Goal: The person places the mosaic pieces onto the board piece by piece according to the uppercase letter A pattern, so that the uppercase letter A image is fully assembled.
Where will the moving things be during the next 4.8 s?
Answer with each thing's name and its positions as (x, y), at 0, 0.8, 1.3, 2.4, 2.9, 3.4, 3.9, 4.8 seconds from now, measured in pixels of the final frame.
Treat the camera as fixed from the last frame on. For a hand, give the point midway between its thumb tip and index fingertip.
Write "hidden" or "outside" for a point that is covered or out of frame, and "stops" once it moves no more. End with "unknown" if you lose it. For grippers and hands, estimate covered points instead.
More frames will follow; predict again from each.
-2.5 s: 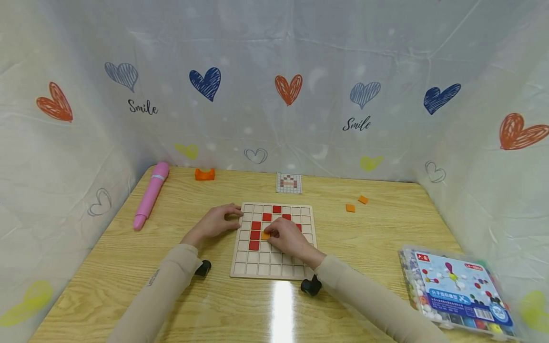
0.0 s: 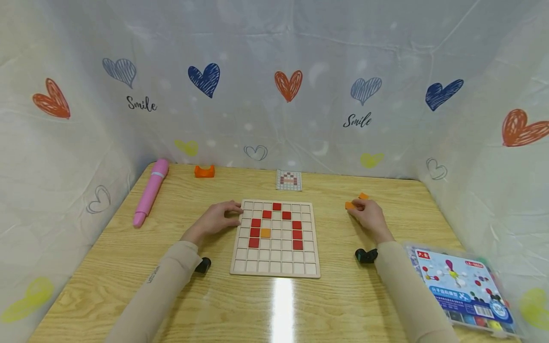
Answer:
orange square mosaic tile: (349, 206) (345, 209) (330, 210) (285, 229) (280, 233) (277, 234) stops
right hand: (349, 206) (344, 209) (328, 210) (284, 229) (279, 233) (276, 234) (275, 234) (296, 221)

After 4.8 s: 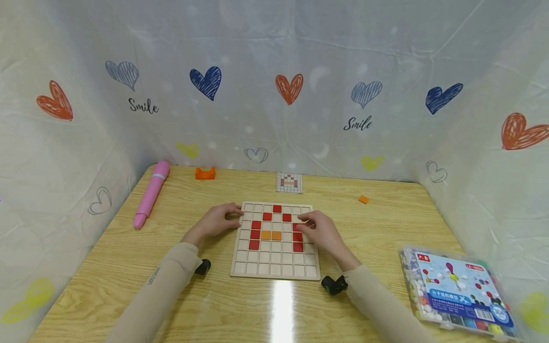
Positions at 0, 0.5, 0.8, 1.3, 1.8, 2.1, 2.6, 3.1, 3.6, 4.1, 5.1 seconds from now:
orange square mosaic tile: (364, 199) (364, 199) (364, 199) (364, 199) (360, 200) (360, 200) (358, 200) (352, 208) (338, 213) (327, 216) (311, 224)
right hand: (296, 223) (353, 214) (369, 210) (368, 200) (360, 200) (360, 200) (358, 200) (350, 208) (337, 213) (326, 217) (311, 225)

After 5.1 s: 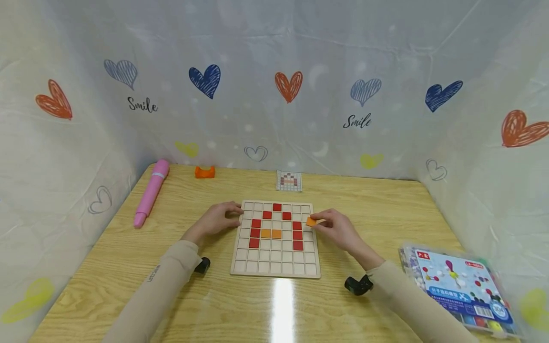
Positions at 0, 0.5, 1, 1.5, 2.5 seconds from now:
orange square mosaic tile: (311, 222) (301, 226) (296, 231) (291, 234) (287, 235)
right hand: (310, 223) (301, 227) (294, 231) (289, 234) (285, 236)

